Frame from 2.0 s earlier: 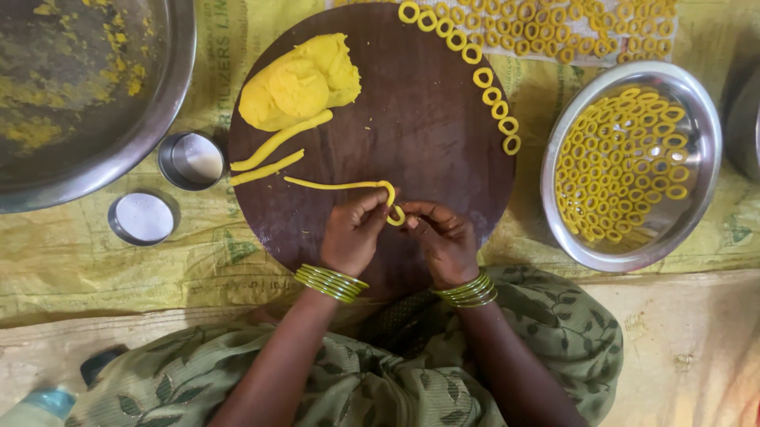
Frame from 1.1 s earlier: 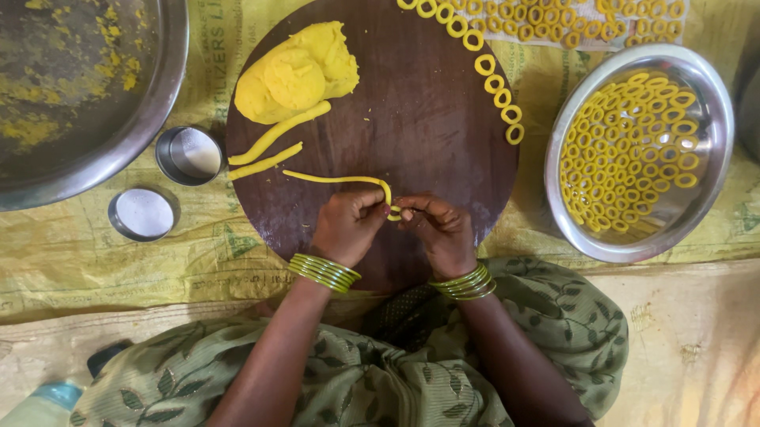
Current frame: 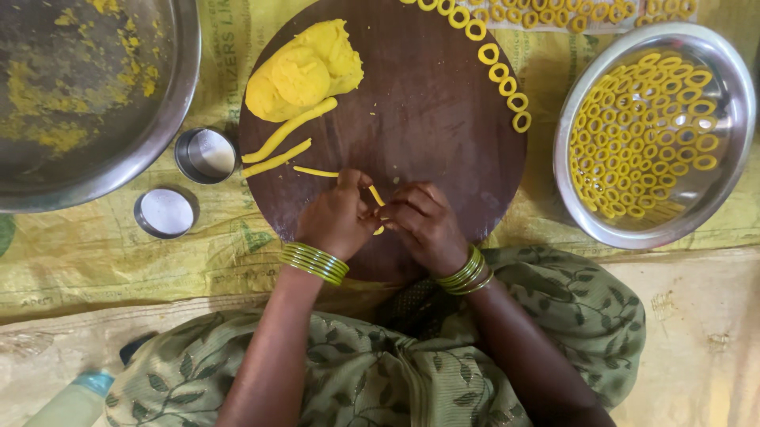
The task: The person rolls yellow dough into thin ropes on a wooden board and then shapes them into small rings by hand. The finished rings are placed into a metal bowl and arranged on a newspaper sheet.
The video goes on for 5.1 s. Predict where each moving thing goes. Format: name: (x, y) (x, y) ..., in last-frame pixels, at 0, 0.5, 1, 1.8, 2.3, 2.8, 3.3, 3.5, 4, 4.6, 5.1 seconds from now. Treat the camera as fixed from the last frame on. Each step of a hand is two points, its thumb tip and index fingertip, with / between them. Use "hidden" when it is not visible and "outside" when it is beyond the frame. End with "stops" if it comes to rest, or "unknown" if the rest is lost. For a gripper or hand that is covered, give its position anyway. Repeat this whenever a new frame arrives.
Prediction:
small yellow dough ring: (379, 228) (399, 205) (406, 206) (404, 212) (408, 211) (405, 212) (400, 206) (403, 201) (409, 206) (404, 205) (381, 201)
left hand: (377, 219)/(364, 184) (389, 198)/(375, 175) (389, 201)/(381, 175) (393, 207)/(382, 176) (395, 210)/(395, 179) (391, 208)/(379, 170) (392, 205)/(377, 166) (389, 202)/(375, 164) (391, 210)/(389, 172) (388, 200)/(377, 169) (368, 174)/(384, 175)
right hand: (386, 225)/(383, 213) (404, 211)/(404, 197) (413, 209)/(407, 194) (414, 211)/(402, 191) (421, 210)/(411, 194) (412, 210)/(405, 198) (415, 207)/(409, 191) (416, 205)/(408, 189) (423, 207)/(406, 192) (420, 208)/(406, 193) (427, 207)/(419, 190)

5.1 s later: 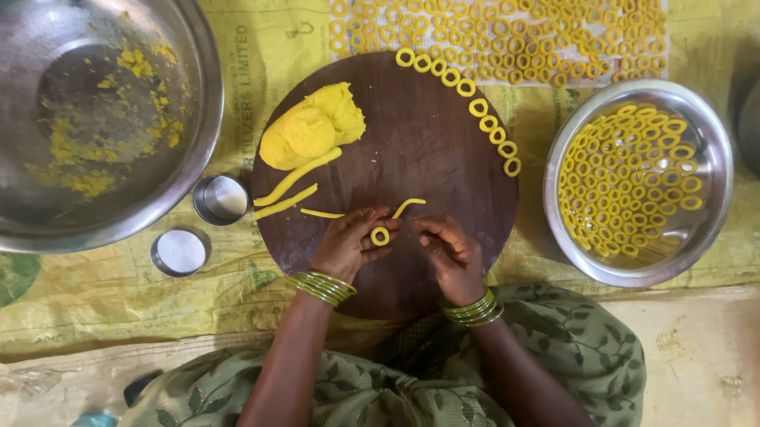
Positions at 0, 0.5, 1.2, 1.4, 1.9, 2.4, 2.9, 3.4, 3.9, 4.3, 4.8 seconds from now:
small yellow dough ring: (380, 236) (387, 252) (394, 83) (367, 53) (378, 60) stops
left hand: (369, 212)/(384, 212) (379, 209)/(371, 198) (380, 190)/(382, 177) (377, 188)/(383, 176) (373, 186)/(383, 174) (375, 184)/(386, 174) (380, 185)/(389, 173) (378, 186)/(390, 177) (382, 189)/(392, 179) (378, 188)/(391, 179) (371, 187)/(387, 178)
right hand: (423, 241)/(415, 226) (400, 250)/(395, 235) (404, 88)/(413, 76) (384, 73)/(384, 58) (422, 92)/(427, 72) (415, 87)/(415, 73) (409, 86)/(414, 62) (402, 93)/(413, 64) (391, 98)/(398, 66) stops

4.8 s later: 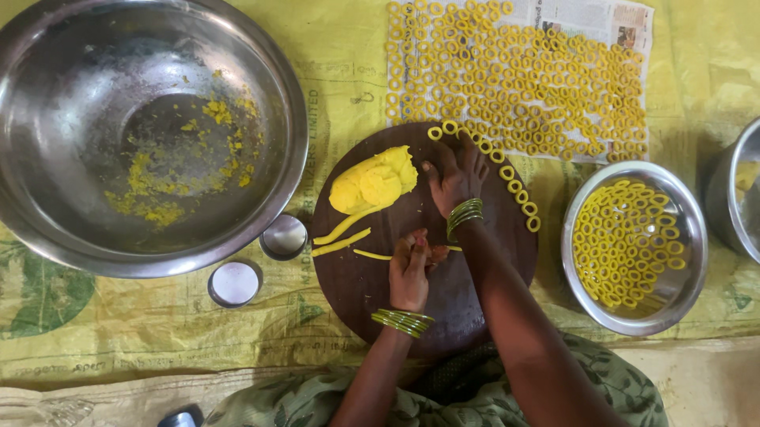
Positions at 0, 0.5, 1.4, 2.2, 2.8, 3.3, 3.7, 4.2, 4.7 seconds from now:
left hand: (417, 236)/(426, 230) (417, 238)/(424, 232) (413, 263)/(421, 261) (423, 271)/(424, 259) (414, 268)/(417, 263) (413, 274)/(415, 275) (412, 276)/(413, 271) (419, 282)/(420, 276) (411, 305)/(407, 297)
right hand: (425, 166)/(438, 142) (421, 166)/(442, 142) (458, 259)/(460, 252) (459, 277)/(450, 268) (452, 275)/(446, 273) (448, 280)/(441, 272) (439, 285)/(431, 276) (437, 290)/(433, 280) (438, 295)/(432, 278)

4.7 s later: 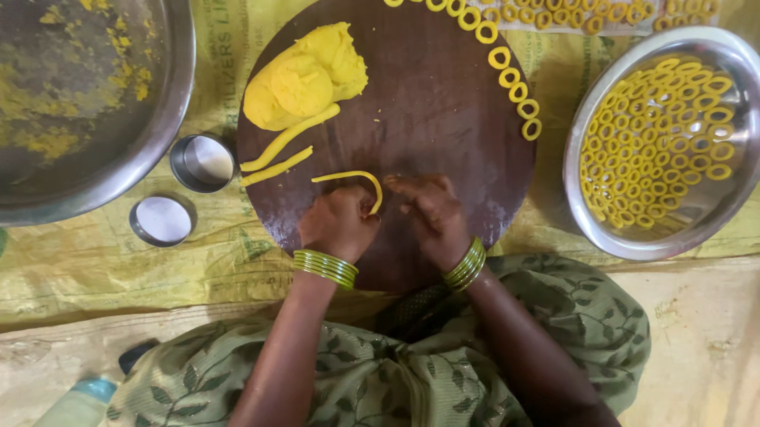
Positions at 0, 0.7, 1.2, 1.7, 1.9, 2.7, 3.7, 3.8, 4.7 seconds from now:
small yellow dough ring: hidden (377, 212) (395, 204) (397, 210) (398, 204) (395, 203) (393, 196) (395, 195) (381, 192)
left hand: (373, 217)/(369, 208) (374, 211)/(350, 158) (384, 198)/(362, 163) (392, 206)/(368, 169) (387, 201)/(373, 167) (381, 200)/(365, 163) (382, 196)/(363, 162) (383, 197)/(366, 163) (368, 176)/(385, 174)
right hand: (403, 207)/(391, 187) (415, 204)/(404, 189) (410, 204)/(403, 194) (409, 205)/(401, 192) (413, 200)/(408, 181) (409, 206)/(402, 189) (409, 204)/(401, 185) (410, 203)/(402, 185) (422, 206)/(408, 192)

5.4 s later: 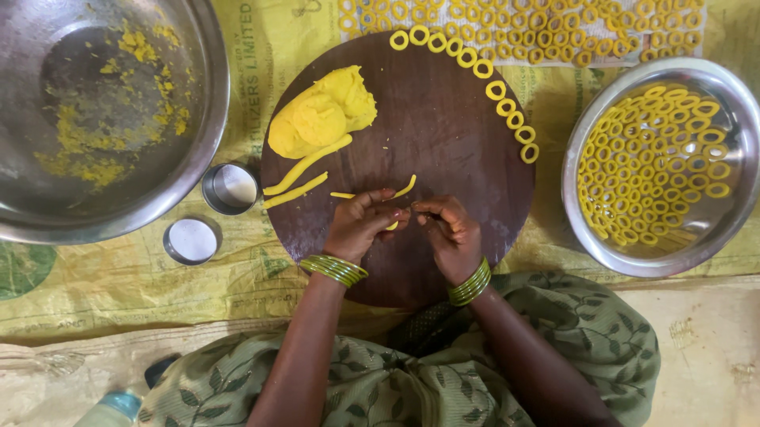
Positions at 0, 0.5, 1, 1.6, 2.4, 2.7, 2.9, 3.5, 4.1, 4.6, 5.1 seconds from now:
small yellow dough ring: (391, 224) (390, 212) (393, 221) (392, 140) (346, 0) stops
left hand: (395, 210)/(392, 195) (377, 190)/(390, 192) (370, 184)/(386, 188) (367, 169)/(383, 169) (337, 148)/(367, 147) (336, 146)/(365, 146) (340, 144)/(368, 142) (342, 132)/(372, 129) (327, 138)/(359, 131) (303, 142)/(339, 129) (306, 142)/(341, 127)
right hand: (421, 219)/(417, 207) (420, 218)/(417, 205) (409, 224)/(405, 209) (415, 140)/(427, 114) (376, 80)/(367, 41) (378, 77)/(367, 38) (381, 76)/(373, 36) (384, 64)/(392, 27) (389, 65)/(387, 25) (384, 63)/(395, 24) (383, 58)/(390, 13)

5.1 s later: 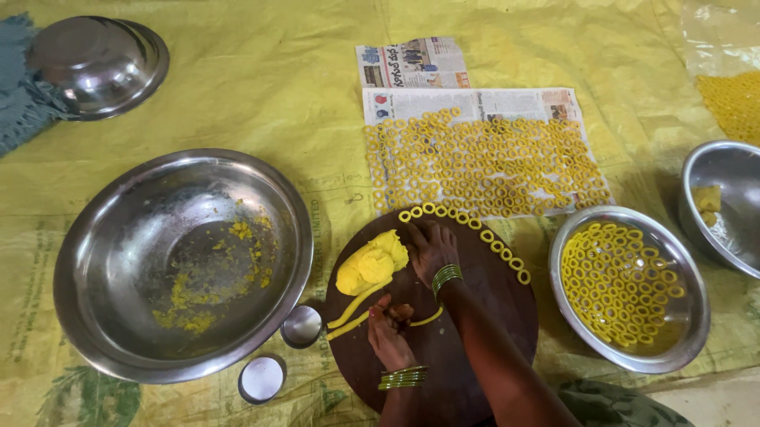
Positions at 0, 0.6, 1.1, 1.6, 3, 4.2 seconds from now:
thin yellow dough rope: (413, 324) (413, 324) (413, 324) (413, 324) (413, 324) (406, 301)
left hand: (368, 309)/(389, 296) (364, 308)/(382, 295) (355, 306)/(376, 294) (344, 305)/(364, 292) (374, 324)/(375, 311) (391, 285)/(404, 288)
right hand: (410, 247)/(410, 223) (406, 244)/(412, 224) (428, 271)/(419, 245) (450, 321)/(455, 287) (477, 359)/(476, 353) (442, 271)/(443, 268)

